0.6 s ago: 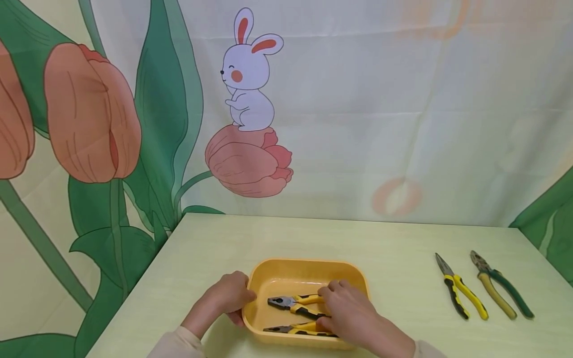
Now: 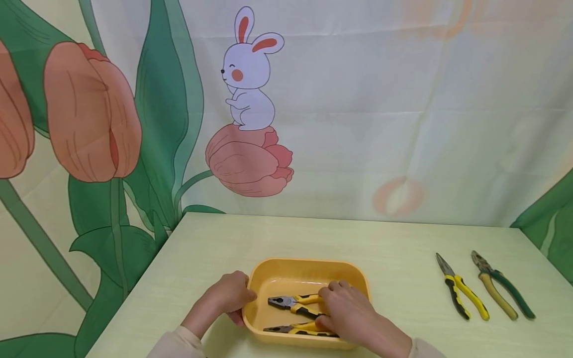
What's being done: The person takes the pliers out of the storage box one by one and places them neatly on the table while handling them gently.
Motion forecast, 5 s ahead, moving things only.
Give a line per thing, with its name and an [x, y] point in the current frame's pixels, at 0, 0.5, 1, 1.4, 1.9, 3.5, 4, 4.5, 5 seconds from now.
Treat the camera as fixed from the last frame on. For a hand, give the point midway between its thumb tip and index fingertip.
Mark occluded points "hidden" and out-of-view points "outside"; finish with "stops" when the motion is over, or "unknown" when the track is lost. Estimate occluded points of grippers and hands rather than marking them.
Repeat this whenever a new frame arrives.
yellow and black combination pliers: [304, 304] [304, 304] [304, 303] [303, 302] [303, 302] [306, 299] [305, 300] [307, 299] [308, 292]

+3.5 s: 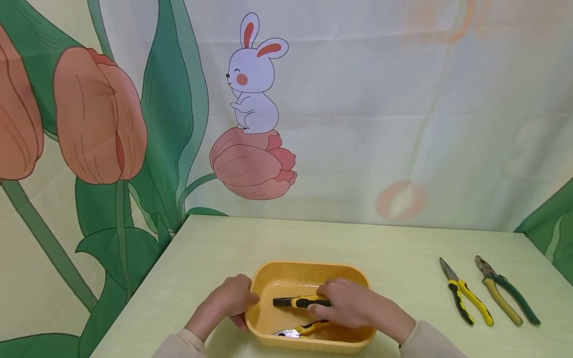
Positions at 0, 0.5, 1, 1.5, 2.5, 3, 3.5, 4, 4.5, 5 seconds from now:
yellow and black combination pliers: [309, 302] [309, 303] [310, 302] [311, 295] [324, 279] [340, 269] [359, 264] [378, 258] [390, 254] [402, 249]
right hand: [306, 293] [306, 296] [307, 297] [308, 291] [320, 278] [332, 270] [349, 264] [363, 259] [372, 252] [382, 249]

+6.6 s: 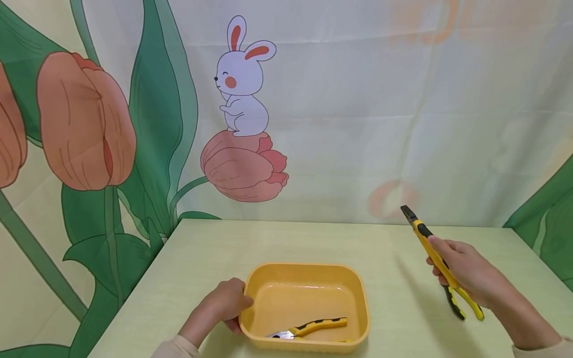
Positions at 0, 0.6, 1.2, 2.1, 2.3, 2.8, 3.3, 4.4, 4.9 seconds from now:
yellow and black combination pliers: [427, 238] [427, 246] [424, 253] [421, 264] [420, 266] [419, 270] [419, 272] stops
right hand: [405, 239] [406, 244] [403, 250] [400, 260] [398, 263] [396, 269] [397, 272] stops

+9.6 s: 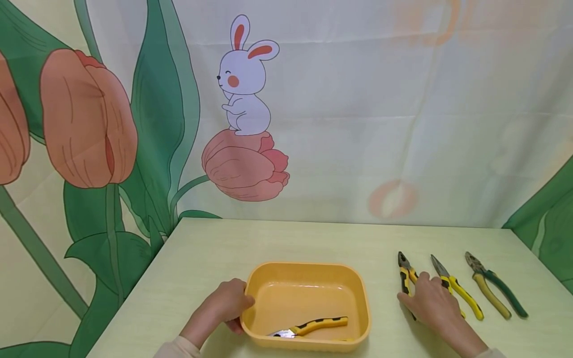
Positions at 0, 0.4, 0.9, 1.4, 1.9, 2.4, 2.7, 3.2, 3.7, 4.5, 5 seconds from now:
right hand: [391, 279] [390, 280] [390, 280] [389, 280] [390, 280] [389, 281] [389, 279] [385, 272] [372, 267] [352, 273] [341, 274]

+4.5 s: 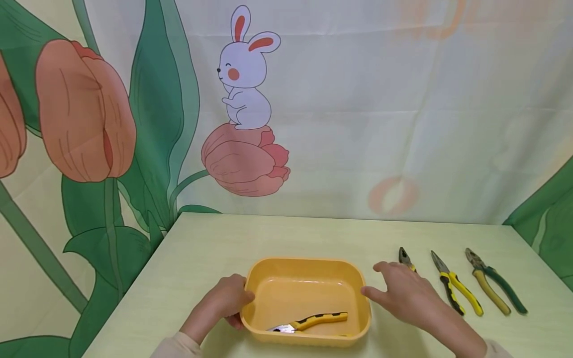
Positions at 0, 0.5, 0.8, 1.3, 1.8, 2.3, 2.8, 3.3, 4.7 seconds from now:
right hand: [352, 269] [341, 271] [333, 272] [322, 275] [317, 280] [314, 291] [312, 302] [309, 305] [305, 304]

